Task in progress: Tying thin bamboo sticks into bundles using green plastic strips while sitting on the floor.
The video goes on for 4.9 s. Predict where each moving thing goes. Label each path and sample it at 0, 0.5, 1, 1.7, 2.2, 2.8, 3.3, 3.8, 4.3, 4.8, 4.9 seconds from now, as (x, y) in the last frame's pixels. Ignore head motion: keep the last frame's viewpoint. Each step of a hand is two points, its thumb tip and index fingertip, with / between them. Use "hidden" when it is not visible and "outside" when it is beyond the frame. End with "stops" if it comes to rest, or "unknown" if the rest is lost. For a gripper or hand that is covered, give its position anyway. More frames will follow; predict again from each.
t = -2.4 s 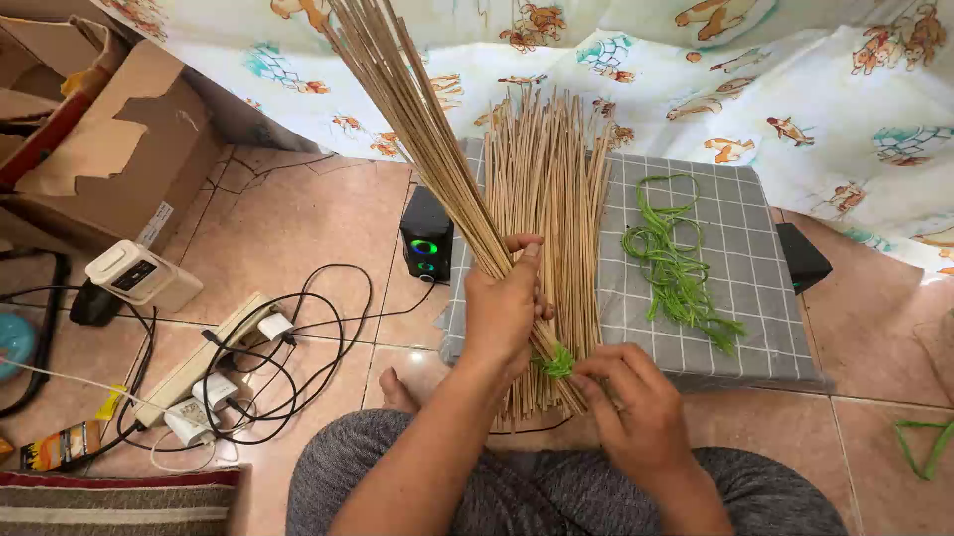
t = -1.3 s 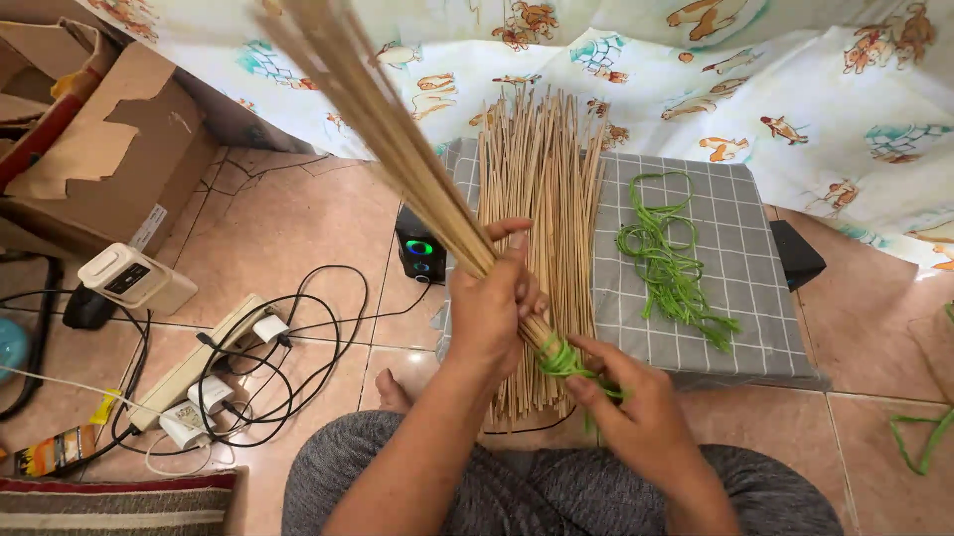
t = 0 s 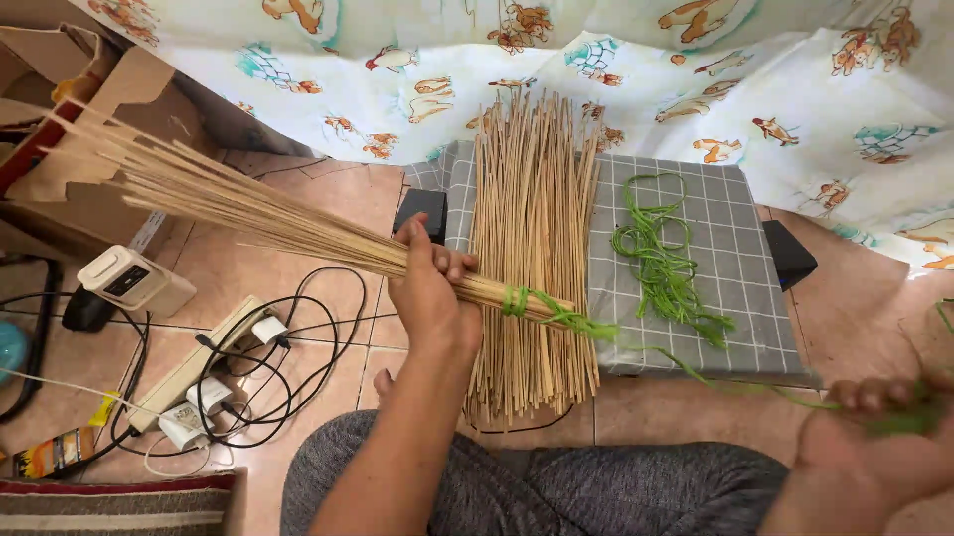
bundle of bamboo sticks: (328, 238) (393, 206) (319, 229) (479, 227) (632, 241) (613, 256) hidden hidden hidden hidden hidden
green plastic strip: (574, 320) (596, 350) (749, 274) hidden hidden hidden hidden hidden hidden hidden hidden
left hand: (410, 227)/(422, 219) (511, 248)/(526, 246) (415, 223)/(427, 216) (554, 265)/(564, 260) (559, 268)/(518, 224) (532, 274)/(502, 245) (531, 267)/(504, 237) (490, 272)/(470, 255) (526, 265)/(503, 232) (558, 296)/(536, 247) (559, 296)/(537, 248)
right hand: outside/(939, 380) (569, 364)/(575, 338) (713, 287)/(734, 269) (580, 379)/(597, 303) (636, 382)/(654, 314) (591, 325)/(612, 293) (590, 332)/(605, 295) (590, 327)/(614, 286) (573, 331)/(587, 287) (555, 343)/(569, 292) (554, 340)/(571, 293)

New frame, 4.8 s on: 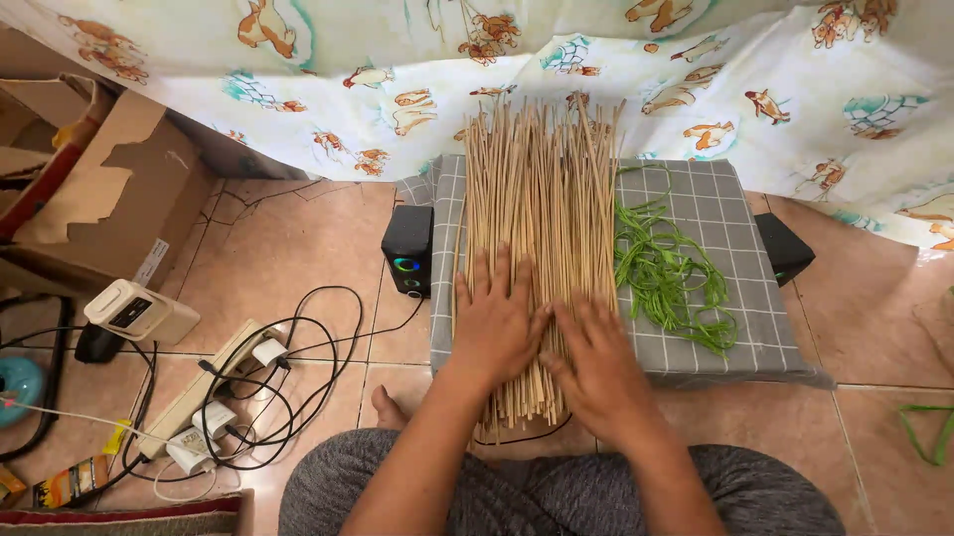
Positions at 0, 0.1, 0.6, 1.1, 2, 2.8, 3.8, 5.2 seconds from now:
bundle of bamboo sticks: hidden hidden hidden hidden hidden hidden (506, 246) (498, 151)
left hand: (547, 305)/(522, 255) (547, 304)/(523, 256) (498, 273)/(481, 235) (480, 288)/(453, 285) (491, 284)/(482, 273) (490, 270)/(477, 272) (505, 273)/(528, 287) (490, 230)/(473, 208)
right hand: (545, 354)/(559, 299) (544, 351)/(560, 300) (548, 350)/(569, 293) (515, 368)/(511, 327) (507, 392)/(503, 347) (511, 393)/(508, 361) (498, 394)/(502, 360) (502, 392)/(496, 349)

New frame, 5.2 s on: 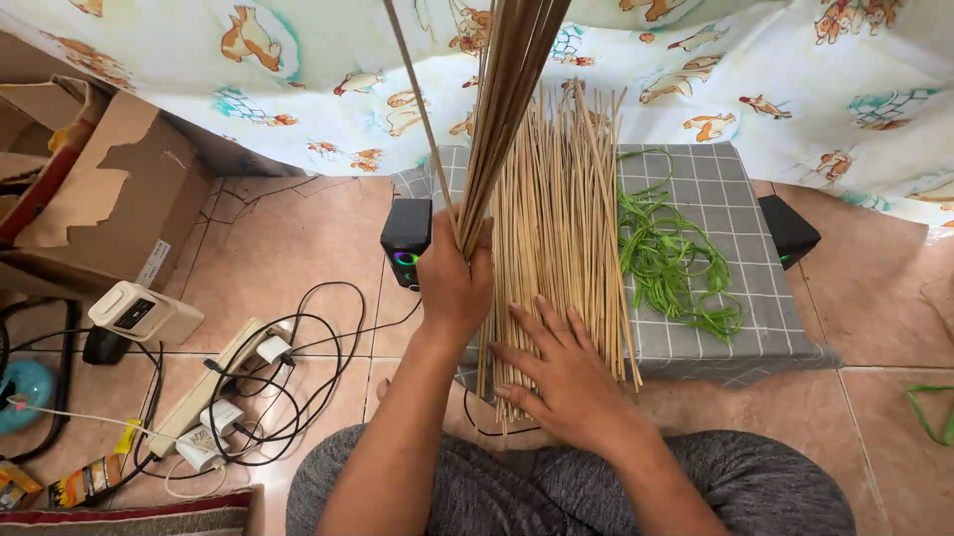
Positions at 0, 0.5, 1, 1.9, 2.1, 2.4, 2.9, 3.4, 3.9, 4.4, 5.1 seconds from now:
bundle of bamboo sticks: (489, 149) (491, 157) (481, 144) (730, 188) (686, 159) (531, 150) (485, 144) (476, 157) (467, 167) (423, 170) (432, 194)
small bunch of bamboo sticks: hidden hidden hidden hidden hidden hidden hidden (556, 266) (569, 245) (593, 233) (604, 202)
left hand: (484, 228)/(466, 207) (476, 240)/(466, 204) (470, 222)/(458, 192) (567, 309)/(564, 274) (553, 331)/(566, 272) (503, 248)/(509, 242) (477, 230)/(480, 237) (470, 225)/(470, 246) (471, 219)/(473, 247) (462, 213)/(476, 222) (486, 247)/(500, 241)
right hand: (501, 388)/(494, 346) (505, 372)/(509, 327) (549, 350)/(558, 315) (590, 210)/(602, 166) (545, 204)/(549, 168) (497, 233)/(545, 138) (536, 329)/(570, 283) (553, 323)/(575, 301) (579, 320)/(612, 282) (629, 319)/(641, 295) (667, 360)/(662, 316)

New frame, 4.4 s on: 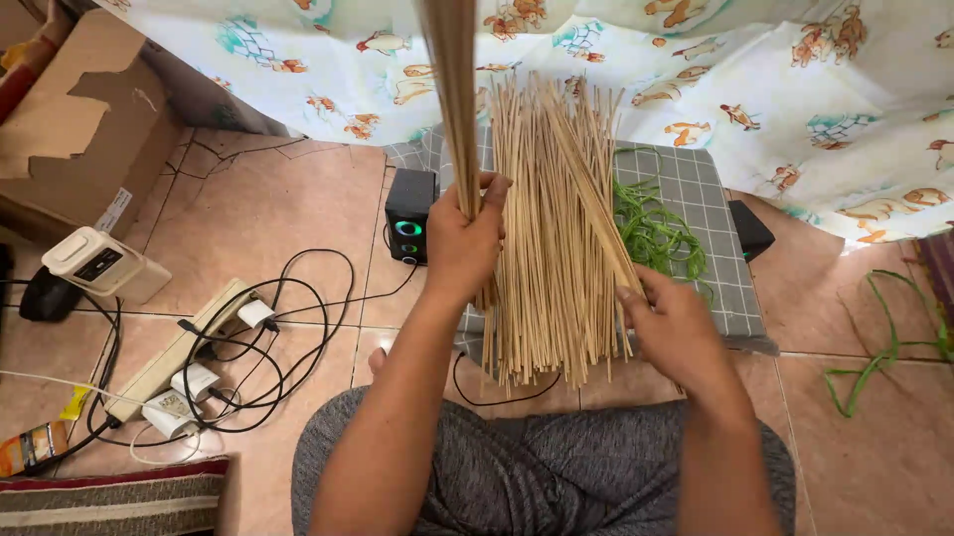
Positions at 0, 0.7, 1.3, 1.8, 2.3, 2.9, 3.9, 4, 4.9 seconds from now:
bundle of bamboo sticks: (462, 134) (463, 160) (503, 169) (478, 164) (406, 172) (462, 167) (533, 130) (528, 129) (419, 158)
small bunch of bamboo sticks: (596, 216) (611, 189) (555, 199) hidden hidden hidden hidden hidden hidden
few thin bamboo sticks: hidden hidden hidden hidden hidden hidden hidden (579, 244) (440, 189)
left hand: (497, 179)/(503, 191) (510, 216)/(521, 213) (554, 219)/(555, 230) (531, 212)/(544, 211) (512, 213)/(516, 195) (567, 245)/(570, 224) (510, 204)/(513, 206) (511, 200)/(520, 199) (520, 227)/(527, 212)
right hand: (625, 293)/(630, 275) (656, 329)/(650, 293) (607, 322)/(597, 294) (557, 316)/(549, 281) (628, 298)/(585, 277) (540, 337)/(582, 253) (580, 310)/(583, 281) (589, 310)/(591, 286) (578, 319)/(585, 292)

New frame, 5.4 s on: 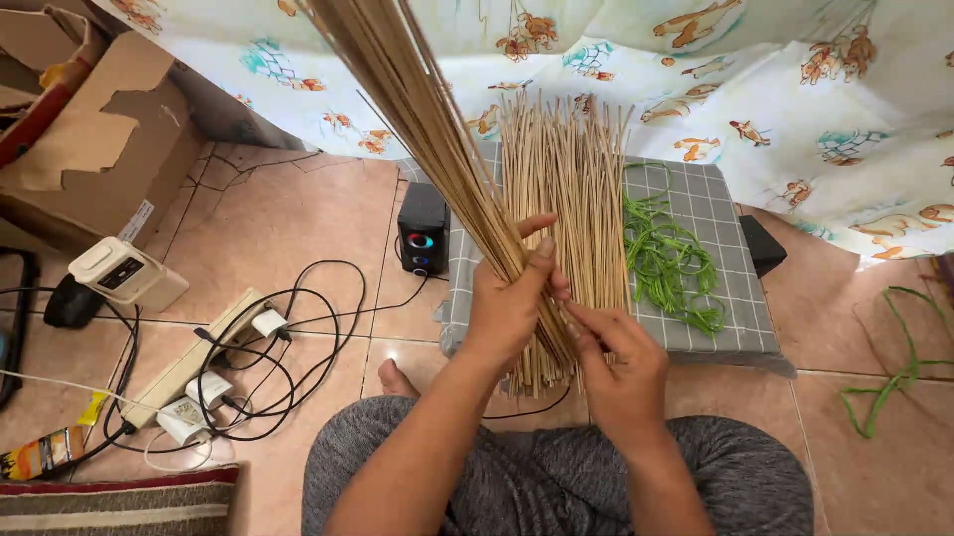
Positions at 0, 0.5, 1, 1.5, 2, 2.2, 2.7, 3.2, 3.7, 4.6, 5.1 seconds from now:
bundle of bamboo sticks: (450, 171) (467, 179) (479, 139) (497, 149) (504, 151) (484, 144) (449, 162) (461, 181) (411, 145) (635, 177) (567, 183)
few thin bamboo sticks: hidden hidden hidden hidden hidden (586, 266) (649, 241) hidden hidden hidden hidden
green plastic strip: hidden hidden hidden hidden hidden hidden hidden hidden hidden (654, 283) (695, 285)
left hand: (549, 247)/(552, 220) (569, 259)/(579, 245) (508, 221)/(509, 201) (536, 219)/(537, 212) (533, 220)/(541, 212) (525, 216)/(530, 207) (531, 222)/(546, 217) (568, 258)/(577, 236) (508, 212)/(517, 188) (646, 290)/(647, 266) (570, 295)/(562, 288)
right hand: (575, 332)/(568, 305) (630, 310)/(583, 301) (601, 342)/(612, 331) (606, 345)/(618, 323) (582, 358)/(596, 321) (597, 357)/(601, 317) (709, 393)/(705, 349) (616, 335)/(605, 311) (682, 314)/(687, 299) (676, 277)/(666, 254) (827, 264)/(819, 239)

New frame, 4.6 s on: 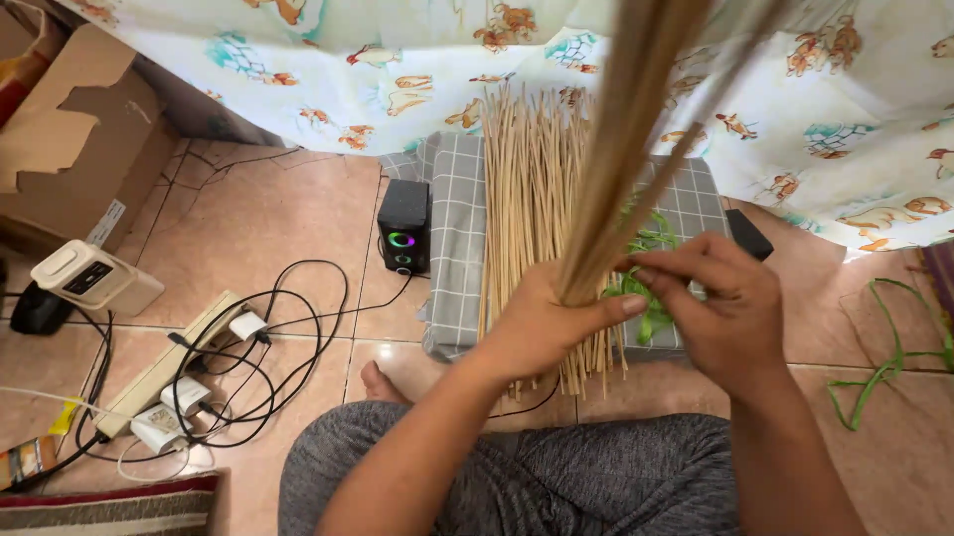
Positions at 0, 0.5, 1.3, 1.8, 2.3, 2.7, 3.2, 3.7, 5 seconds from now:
bundle of bamboo sticks: (611, 179) (540, 186) (624, 183) (677, 185) (449, 170) (450, 169) (471, 166) (446, 264) (462, 465)
green plastic strip: (634, 286) (675, 288) (609, 288) (714, 266) (581, 334) (569, 278) (625, 321) (678, 361) (648, 375)
left hand: (623, 296)/(625, 270) (545, 303)/(538, 295) (578, 321)/(564, 333) (576, 320)/(570, 327) (543, 240)/(557, 241) (545, 225)/(565, 254) (581, 262)/(592, 282) (617, 398)/(621, 364) (621, 484)/(623, 401)
right hand: (656, 280)/(645, 257) (809, 263)/(801, 237) (642, 282)/(635, 247) (877, 206)/(895, 179) (539, 361)/(566, 301) (530, 372)/(537, 349) (552, 364)/(552, 366) (615, 399)/(634, 388) (666, 412)/(674, 378)

